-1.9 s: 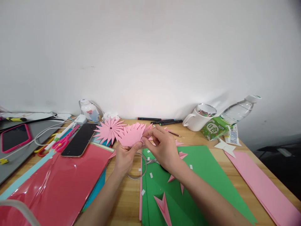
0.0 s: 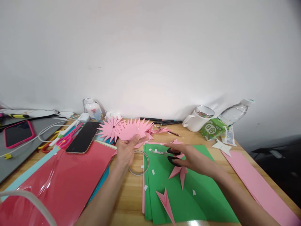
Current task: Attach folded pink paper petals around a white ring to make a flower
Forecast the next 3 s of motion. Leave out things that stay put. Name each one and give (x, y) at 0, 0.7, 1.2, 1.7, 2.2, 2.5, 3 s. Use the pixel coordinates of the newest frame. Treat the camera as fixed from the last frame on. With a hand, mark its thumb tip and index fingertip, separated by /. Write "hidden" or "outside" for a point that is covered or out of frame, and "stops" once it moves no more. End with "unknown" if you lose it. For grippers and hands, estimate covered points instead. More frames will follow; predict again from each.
black-handled scissors: (168, 154) (157, 151) (162, 161) stops
right hand: (176, 160)/(163, 147) (156, 160)/(152, 147) (167, 157)/(159, 157) (154, 156)/(154, 160) (152, 150)/(154, 151) (149, 131)/(154, 125) (148, 131)/(150, 118)

